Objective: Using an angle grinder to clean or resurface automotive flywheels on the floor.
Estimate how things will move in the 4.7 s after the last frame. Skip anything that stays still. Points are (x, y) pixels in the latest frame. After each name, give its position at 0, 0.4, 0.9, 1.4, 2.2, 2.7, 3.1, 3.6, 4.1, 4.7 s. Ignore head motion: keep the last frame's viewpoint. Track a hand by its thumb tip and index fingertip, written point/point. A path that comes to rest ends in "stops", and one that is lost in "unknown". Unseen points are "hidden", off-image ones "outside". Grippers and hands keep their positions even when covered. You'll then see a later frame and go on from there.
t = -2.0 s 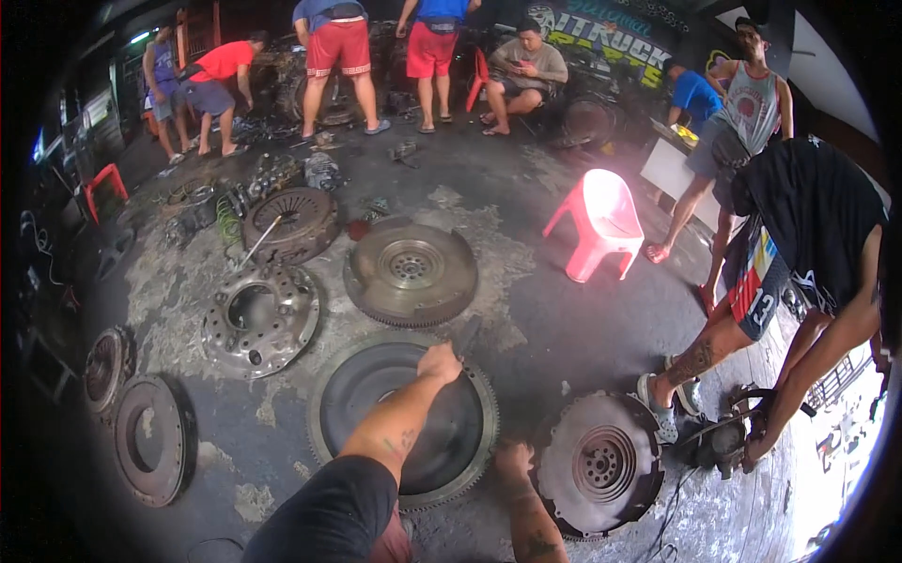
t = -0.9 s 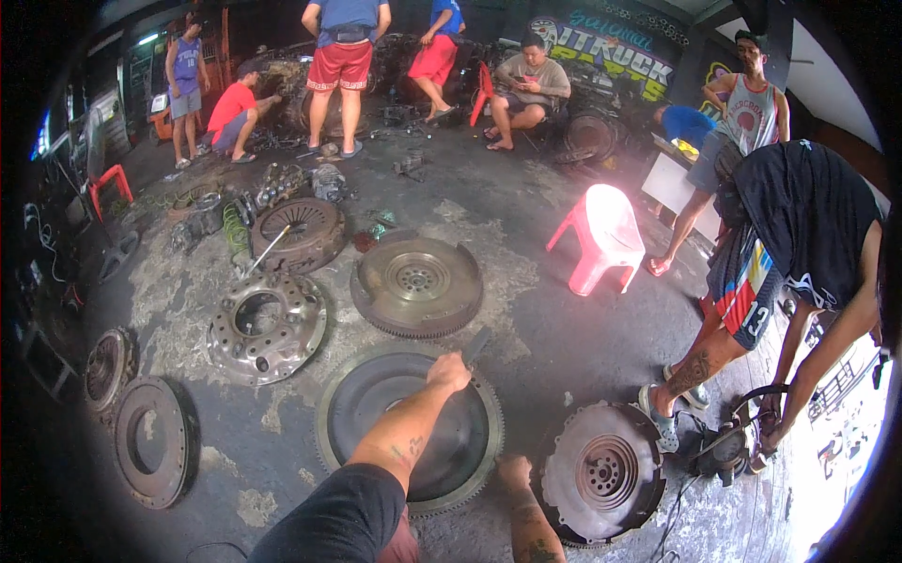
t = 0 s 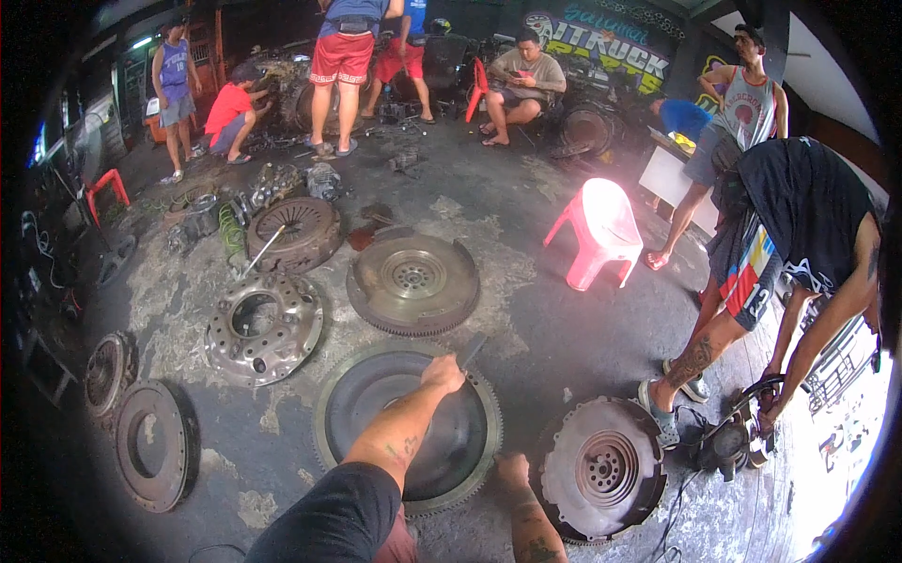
left hand: (463, 371)/(453, 361) (467, 373)/(457, 362) (469, 373)/(459, 363) (470, 376)/(460, 365) (434, 368)/(430, 351) (449, 370)/(445, 358) (446, 370)/(440, 359) (455, 371)/(443, 357) (448, 366)/(437, 352) (456, 371)/(445, 360)

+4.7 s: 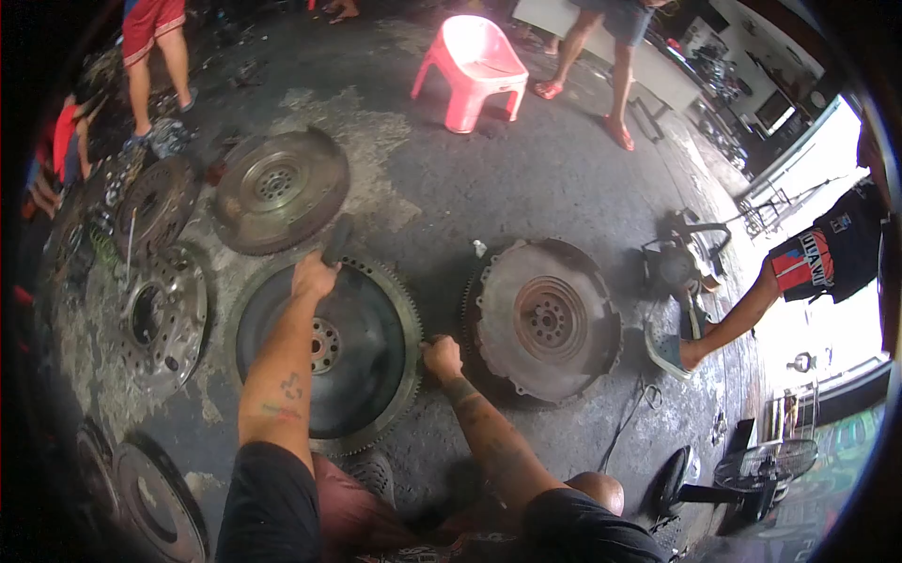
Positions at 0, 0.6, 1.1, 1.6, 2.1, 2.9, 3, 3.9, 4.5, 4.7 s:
red angle grinder: hidden hidden (666, 294) (666, 294) (666, 294) (630, 291) (631, 291) (665, 287) (281, 272) (247, 287)
flat dark metal bar: (337, 242) (338, 248) (353, 245) (486, 266) (648, 255) (717, 209) (717, 209) (717, 209) hidden hidden
left hand: (330, 267)/(316, 260) (326, 266)/(308, 251) (327, 268)/(313, 251) (460, 295)/(457, 264) (639, 263)/(619, 232) (659, 274)/(635, 214) (633, 288)/(612, 221) (460, 340)/(446, 289) (282, 341)/(337, 253) (243, 339)/(268, 270)
right hand: (414, 347)/(424, 341) (408, 346)/(418, 346) (422, 342)/(427, 339) (607, 302)/(610, 288) (675, 345)/(684, 343) (614, 331)/(631, 316) (613, 329)/(629, 316) (645, 323)/(646, 330) (403, 370)/(393, 312) (367, 380)/(365, 317)

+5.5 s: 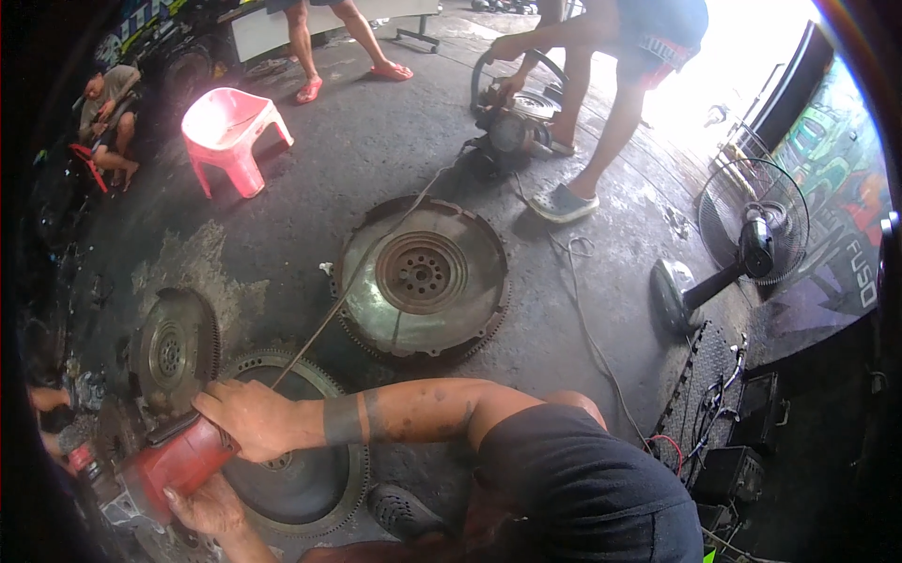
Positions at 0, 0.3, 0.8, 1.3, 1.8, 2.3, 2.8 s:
left hand: (162, 488)/(151, 447) (154, 489)/(148, 444) (159, 488)/(153, 450) (162, 482)/(157, 446) (163, 486)/(158, 448) (173, 480)/(163, 439) (159, 471)/(166, 436)

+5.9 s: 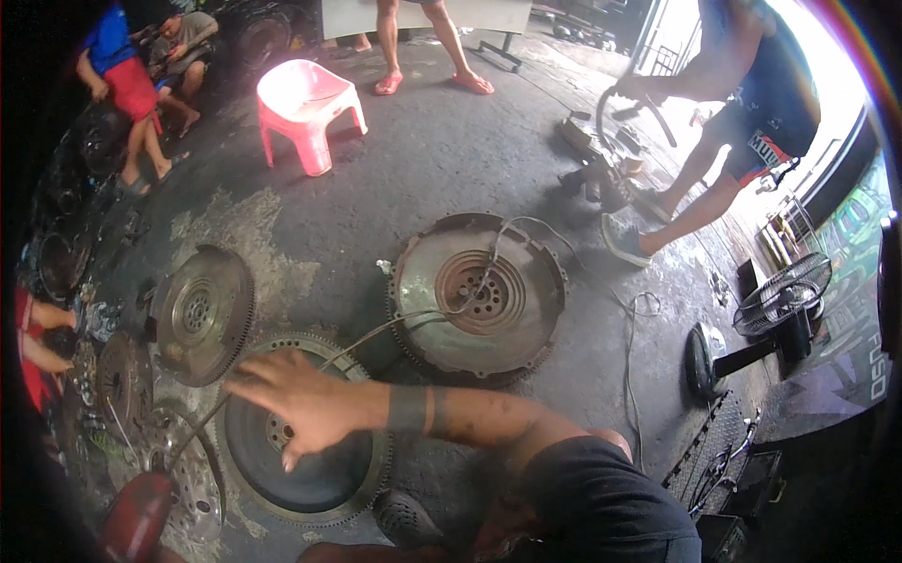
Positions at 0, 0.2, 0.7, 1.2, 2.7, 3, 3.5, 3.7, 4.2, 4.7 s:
red angle grinder: hidden (173, 524) (159, 551) (173, 552) (246, 459) (270, 447) (268, 425) (262, 407) (269, 392) (272, 384)
right hand: (299, 464)/(231, 382) (294, 524)/(220, 447) (383, 457)/(369, 447) (374, 461)/(331, 434) (302, 512)/(291, 465) (309, 499)/(312, 476) (297, 465)/(300, 468) (286, 449)/(291, 455) (287, 428)/(288, 436) (277, 417)/(280, 426)

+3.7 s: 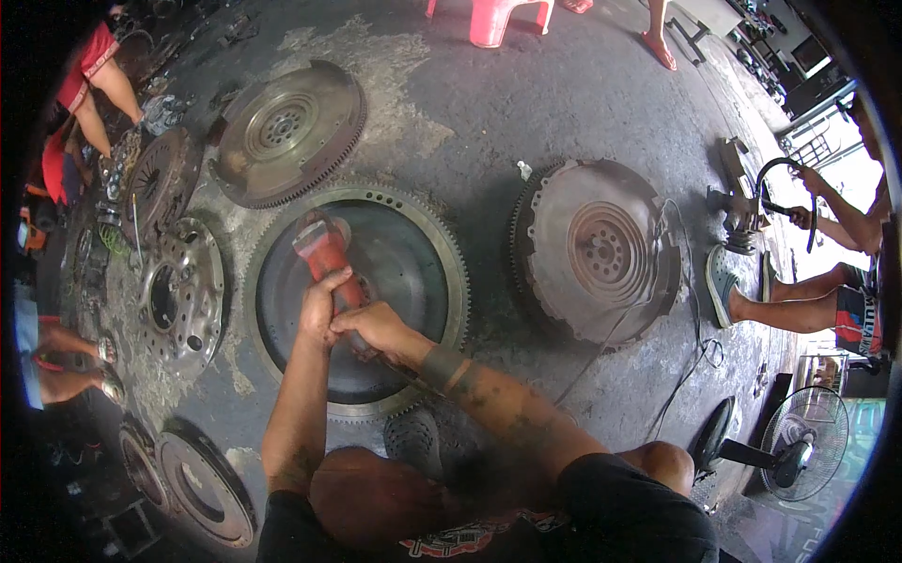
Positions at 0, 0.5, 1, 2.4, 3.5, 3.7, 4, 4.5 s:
red angle grinder: (327, 262) (344, 247) (354, 239) (401, 278) (399, 276) (391, 290) (397, 289) (399, 345)
left hand: (345, 272)/(349, 270) (363, 249)/(363, 247) (371, 240)/(371, 242) (406, 299)/(399, 285) (399, 295)/(394, 279) (392, 315)/(393, 297) (397, 313)/(394, 295) (392, 380)/(398, 349)
right hand: (336, 324)/(337, 332) (348, 299)/(343, 308) (345, 283)/(341, 294) (356, 320)/(354, 329) (357, 319)/(358, 328) (343, 335)/(348, 344) (349, 334)/(353, 340) (334, 372)/(329, 374)

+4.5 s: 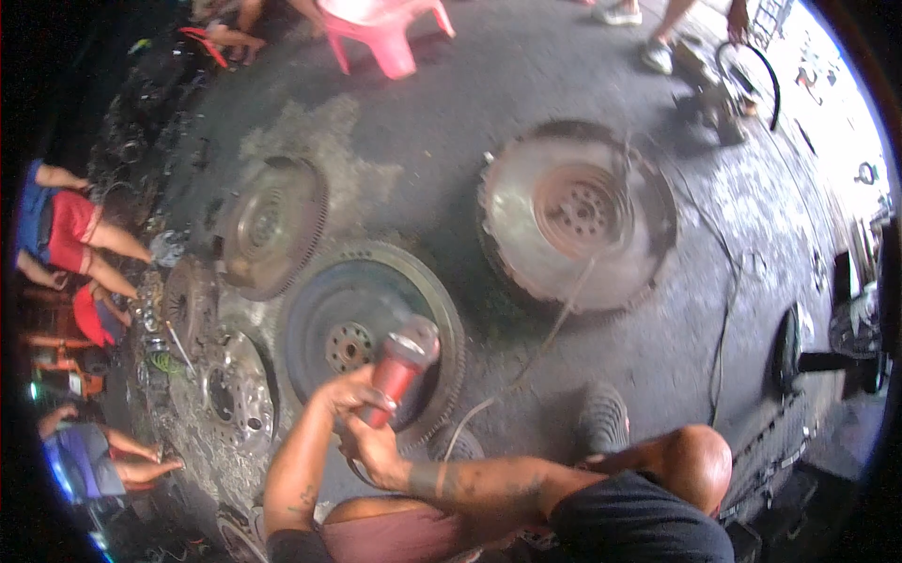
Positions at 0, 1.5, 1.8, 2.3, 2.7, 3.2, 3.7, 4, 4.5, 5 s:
red angle grinder: (396, 373) (380, 320) (370, 307) (378, 325) (374, 321) (397, 341) (393, 343) (400, 359) (403, 353) (387, 328)
left hand: (392, 405)/(401, 377) (384, 335)/(383, 326) (379, 317)/(374, 317) (390, 337)/(384, 331) (386, 326)/(384, 327) (402, 361)/(397, 349) (399, 364)/(394, 347) (403, 382)/(402, 361) (406, 376)/(405, 355) (397, 346)/(389, 336)
right hand: (345, 412)/(347, 415) (337, 361)/(337, 374) (336, 349)/(337, 359) (336, 364)/(333, 375) (341, 362)/(341, 372) (340, 375)/(335, 383) (339, 381)/(336, 392) (340, 397)/(341, 405) (347, 392)/(347, 407) (346, 381)/(348, 392)

